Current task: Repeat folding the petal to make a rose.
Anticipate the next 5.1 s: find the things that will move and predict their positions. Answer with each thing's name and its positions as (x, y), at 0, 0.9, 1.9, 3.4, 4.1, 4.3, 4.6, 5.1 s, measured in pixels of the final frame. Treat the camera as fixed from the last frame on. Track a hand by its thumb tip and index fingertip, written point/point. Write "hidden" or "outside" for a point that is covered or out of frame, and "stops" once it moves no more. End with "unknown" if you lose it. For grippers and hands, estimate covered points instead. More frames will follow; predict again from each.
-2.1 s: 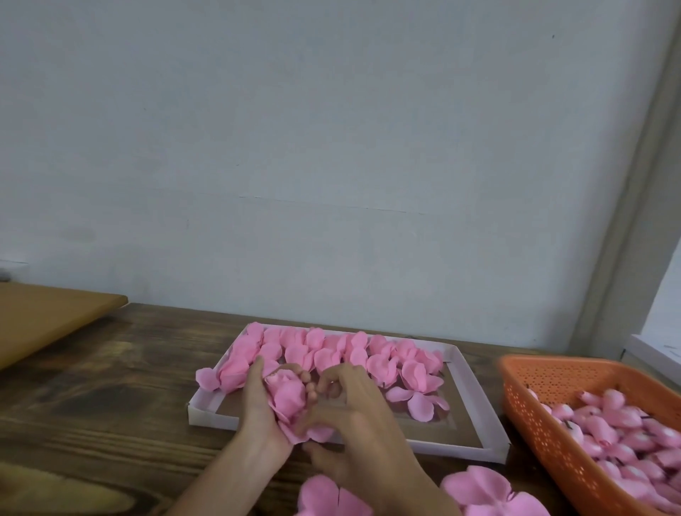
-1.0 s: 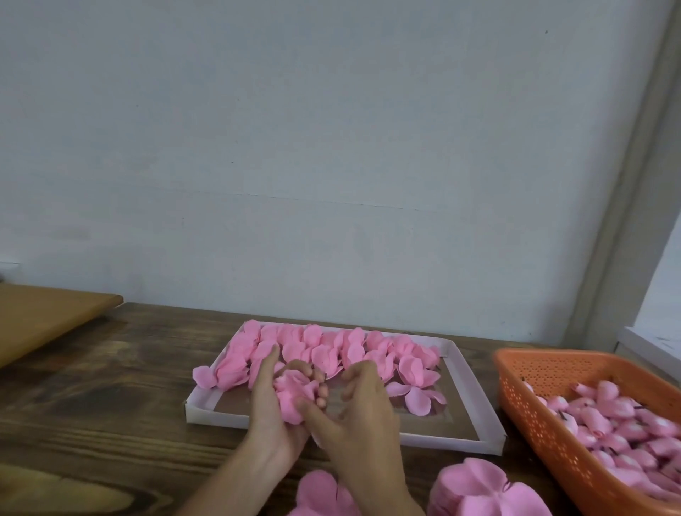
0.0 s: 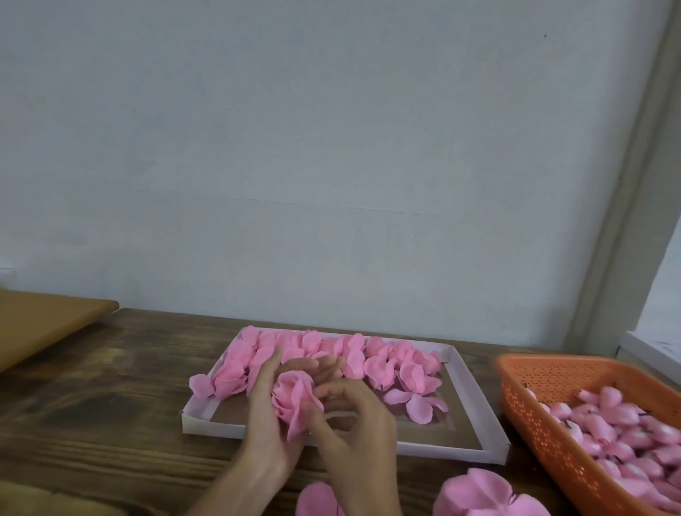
pink folded rose: (295, 399) (279, 396) (273, 390) (275, 395) (278, 390) (279, 390) (285, 396) (288, 400)
left hand: (292, 354)/(321, 368) (271, 344)/(296, 371) (254, 340)/(285, 367) (244, 347)/(285, 367) (262, 345)/(294, 370) (264, 345)/(294, 369) (273, 350)/(306, 373) (268, 355)/(296, 375)
right hand: (303, 408)/(311, 399) (278, 435)/(296, 391) (290, 423)/(281, 407) (281, 434)/(282, 420) (287, 433)/(283, 427) (292, 432)/(277, 419) (294, 429)/(289, 410) (283, 443)/(289, 418)

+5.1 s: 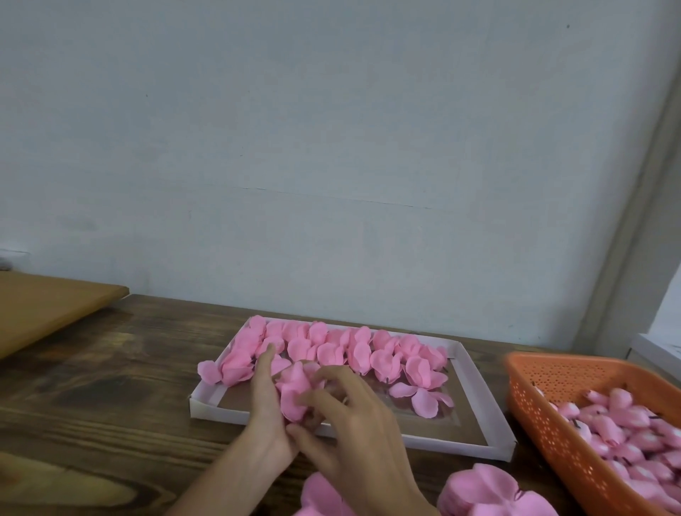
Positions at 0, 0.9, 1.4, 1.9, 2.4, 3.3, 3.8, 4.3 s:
pink folded rose: (296, 388) (326, 371) (323, 372) (323, 379) (318, 380) (328, 387) (315, 375) (311, 371)
left hand: (276, 344)/(304, 364) (334, 384)/(350, 356) (328, 365)/(347, 345) (330, 370)/(351, 357) (334, 349)/(347, 354) (361, 412)/(349, 366) (365, 398)/(343, 369) (349, 368)/(331, 345)
right hand: (290, 429)/(297, 406) (323, 386)/(325, 351) (335, 387)/(323, 352) (338, 387)/(321, 351) (329, 385)/(324, 374) (338, 395)/(324, 374) (340, 371)/(334, 354) (311, 392)/(313, 370)

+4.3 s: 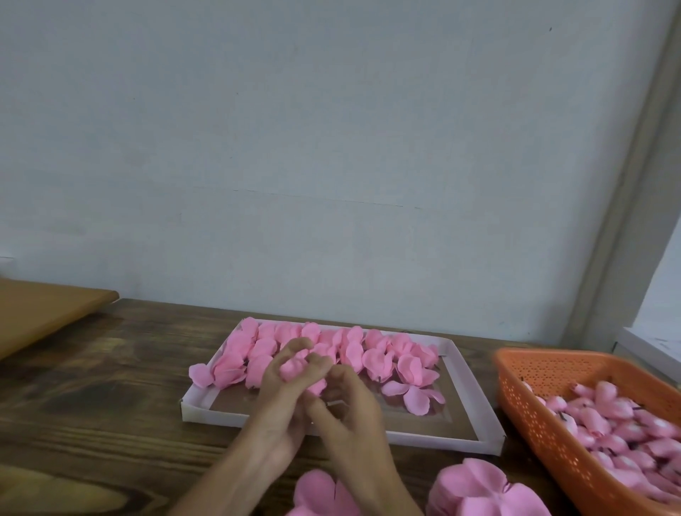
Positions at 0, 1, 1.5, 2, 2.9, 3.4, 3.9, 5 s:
pink folded rose: (301, 371) (297, 389) (300, 387) (294, 393) (299, 398) (301, 385) (308, 371) (305, 370)
left hand: (338, 368)/(321, 346) (320, 343)/(307, 369) (316, 347)/(308, 363) (314, 345)/(297, 372) (331, 359)/(311, 372) (305, 337)/(314, 368) (353, 389)/(348, 379) (341, 371)/(324, 369)
right hand: (302, 392)/(304, 370) (304, 387)/(291, 405) (287, 415)/(317, 382) (296, 394)/(291, 394) (301, 386)/(288, 402) (294, 396)/(294, 371) (303, 393)/(296, 390) (309, 395)/(302, 361)

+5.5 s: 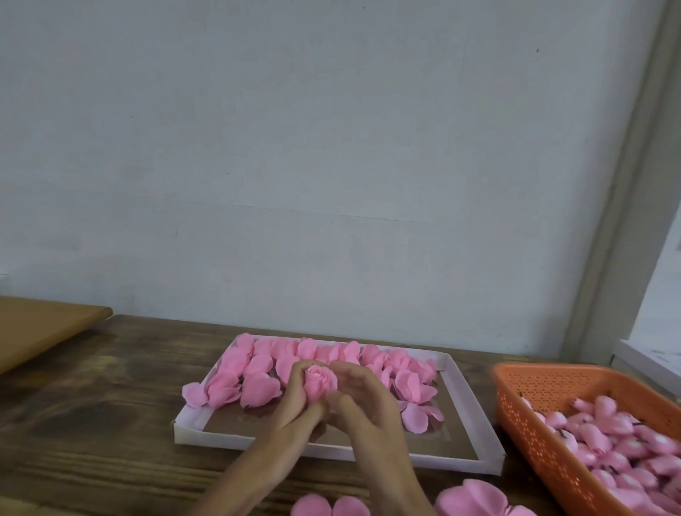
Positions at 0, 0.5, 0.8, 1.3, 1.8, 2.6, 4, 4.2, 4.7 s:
pink folded rose: (319, 383) (318, 383) (319, 385) (317, 387) (321, 395) (318, 398) (262, 375) (232, 371) (234, 396)
left hand: (332, 389)/(332, 377) (329, 397)/(323, 364) (330, 399)/(321, 364) (331, 402)/(327, 377) (352, 407)/(340, 385) (355, 413)/(346, 380) (278, 367)/(264, 399) (248, 371)/(222, 365) (254, 394)/(232, 378)
right hand: (322, 389)/(325, 370) (324, 407)/(329, 381) (323, 409)/(330, 391) (324, 406)/(328, 378) (326, 403)/(334, 394) (326, 406)/(336, 380) (352, 386)/(362, 357) (356, 386)/(368, 359) (353, 386)/(363, 364)

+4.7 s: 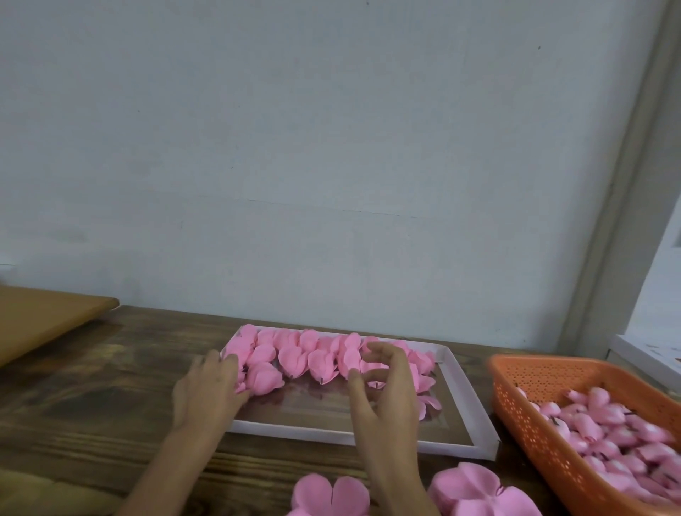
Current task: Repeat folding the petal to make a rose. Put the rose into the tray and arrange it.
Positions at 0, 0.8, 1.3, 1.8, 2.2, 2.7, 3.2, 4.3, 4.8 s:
pink folded rose: (238, 383) (231, 390) (225, 396) stops
pink five-lobed petal sheet: (330, 500) (330, 500) (332, 505) (331, 502) (331, 502) (324, 372) (311, 368) stops
small pink flower bud: hidden hidden hidden (580, 417) (534, 359) (418, 310) (343, 364) (331, 370) (330, 372)
left hand: (257, 382)/(236, 366) (278, 367)/(243, 350) (327, 503)/(329, 479) (332, 478)/(331, 471) (330, 474)/(330, 469) (299, 364)/(306, 368) (314, 364)/(304, 363) (307, 357)/(308, 362) (306, 357)/(310, 362)
right hand: (353, 373)/(363, 351) (360, 351)/(366, 332) (555, 415)/(562, 420) (565, 431)/(562, 413) (531, 378)/(528, 351) (414, 308)/(414, 318) (335, 358)/(333, 351) (321, 375)/(329, 360) (321, 379)/(328, 359)

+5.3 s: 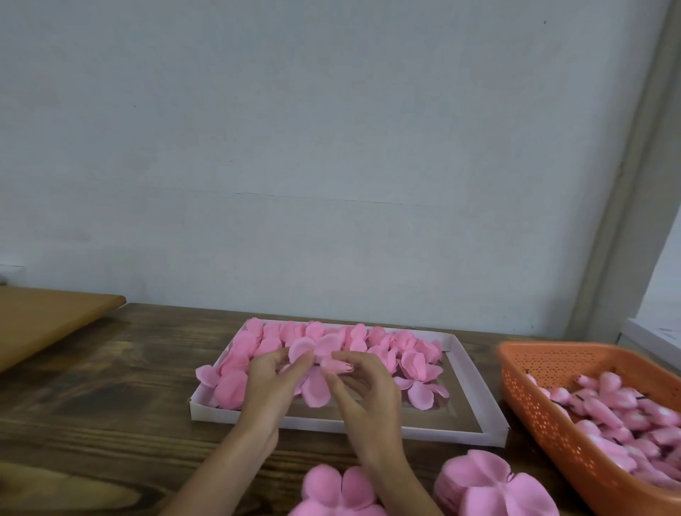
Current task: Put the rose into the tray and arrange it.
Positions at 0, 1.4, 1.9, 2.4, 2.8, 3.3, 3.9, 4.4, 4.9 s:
pink five-lobed petal sheet: (315, 363) (323, 369) (323, 371) (326, 368) (327, 364) (327, 367) (306, 403) (309, 400) (297, 391)
small pink flower bud: (336, 365) (342, 360) (338, 364) (348, 355) (351, 353) (343, 356) (313, 381) (310, 365) (293, 367)
left hand: (311, 351)/(316, 353) (324, 351)/(325, 345) (328, 351)/(330, 350) (328, 352)/(328, 337) (321, 345)/(323, 345) (325, 345)/(321, 346) (306, 340)/(328, 355) (299, 338)/(324, 357) (282, 339)/(315, 359)
right hand: (329, 373)/(332, 354) (331, 363)/(342, 356) (326, 366)/(336, 350) (334, 359)/(348, 343) (338, 356)/(351, 342) (329, 359)/(338, 343) (291, 387)/(310, 367) (313, 375)/(318, 377) (307, 420)/(295, 402)

